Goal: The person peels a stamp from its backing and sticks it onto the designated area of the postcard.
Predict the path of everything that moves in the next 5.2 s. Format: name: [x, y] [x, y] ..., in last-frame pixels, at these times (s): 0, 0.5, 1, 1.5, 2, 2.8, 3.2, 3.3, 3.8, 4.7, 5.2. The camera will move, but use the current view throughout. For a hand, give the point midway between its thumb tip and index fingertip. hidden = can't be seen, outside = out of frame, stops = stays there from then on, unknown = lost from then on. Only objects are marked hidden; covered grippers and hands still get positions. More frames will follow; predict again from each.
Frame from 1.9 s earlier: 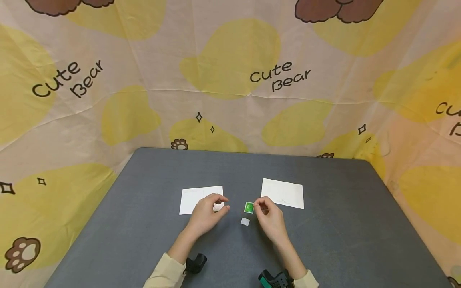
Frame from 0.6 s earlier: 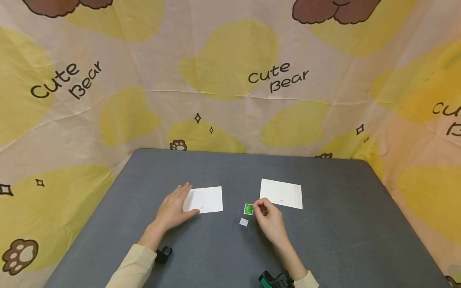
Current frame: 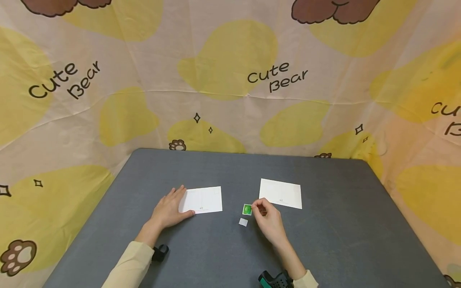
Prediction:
green postage stamp: [247, 210] [246, 209] [244, 208] [239, 204] [231, 199] [220, 194] [217, 190] stops
right hand: [250, 208] [249, 208] [247, 206] [240, 202] [233, 197] [220, 191] stops

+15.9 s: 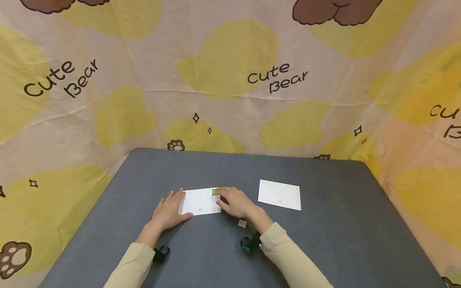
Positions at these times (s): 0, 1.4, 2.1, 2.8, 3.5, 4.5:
left hand: [185, 204] [186, 200] [204, 196] [225, 197] [244, 196] [255, 193]
right hand: [213, 197] [240, 204] [255, 208] [266, 216] [264, 220] [263, 223]

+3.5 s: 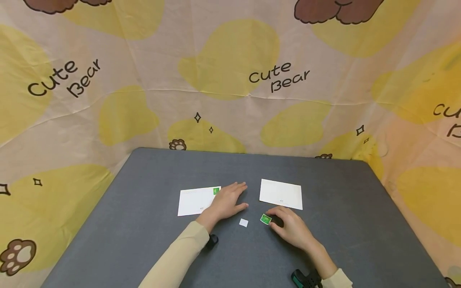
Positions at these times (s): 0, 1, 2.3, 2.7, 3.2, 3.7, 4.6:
left hand: [245, 196] [257, 193] stops

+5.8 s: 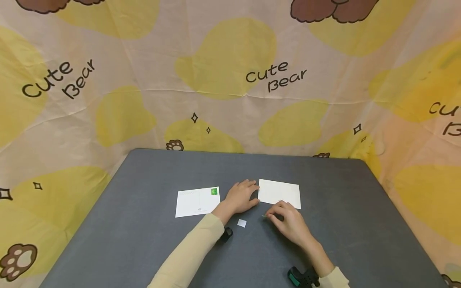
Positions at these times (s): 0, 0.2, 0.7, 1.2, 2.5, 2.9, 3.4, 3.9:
green postage stamp: [265, 215] [266, 214] [266, 212] [264, 211] [261, 208] [261, 208] [260, 207] [261, 204]
left hand: [257, 194] [258, 199] [261, 214] [258, 213] [256, 209] stops
right hand: [265, 217] [266, 216] [266, 214] [264, 212] [263, 210] [262, 212] [261, 210] [262, 206]

